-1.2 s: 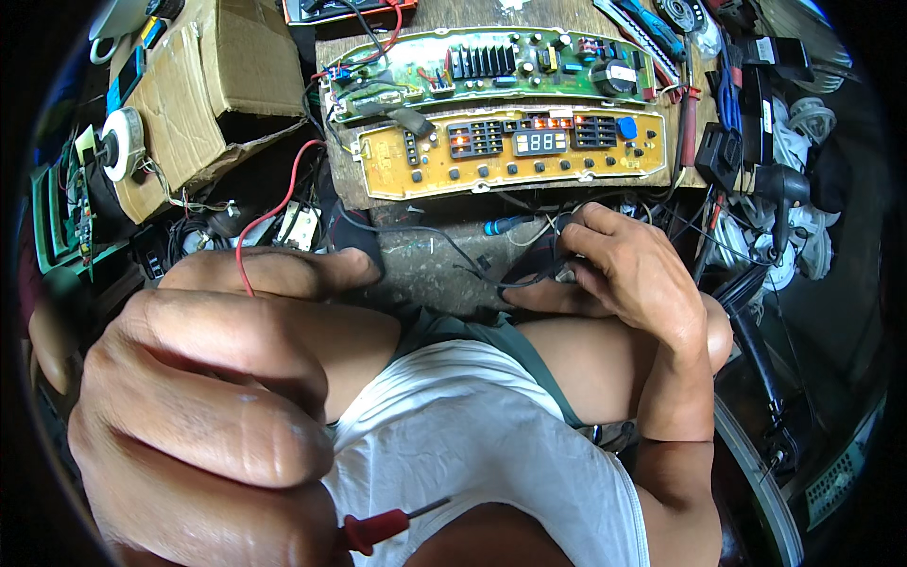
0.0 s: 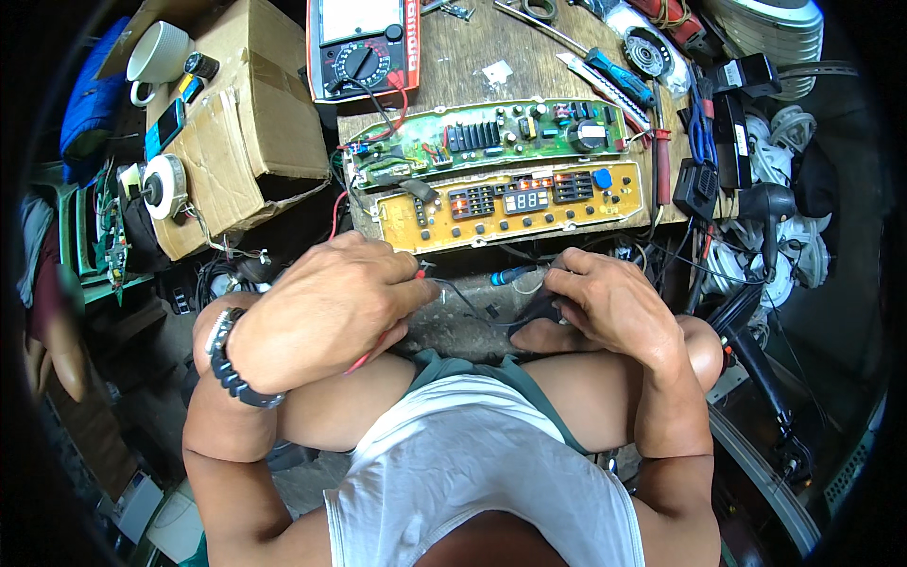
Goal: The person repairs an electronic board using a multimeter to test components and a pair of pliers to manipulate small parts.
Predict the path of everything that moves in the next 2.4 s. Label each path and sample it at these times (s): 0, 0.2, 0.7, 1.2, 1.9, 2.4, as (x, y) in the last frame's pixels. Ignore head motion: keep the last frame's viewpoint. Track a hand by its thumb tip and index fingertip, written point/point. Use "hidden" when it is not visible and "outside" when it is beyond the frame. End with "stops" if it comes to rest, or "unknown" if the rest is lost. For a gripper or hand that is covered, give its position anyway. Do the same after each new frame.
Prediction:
left hand: (402, 326)/(425, 296) (413, 325)/(430, 297) (416, 318)/(439, 280) stops

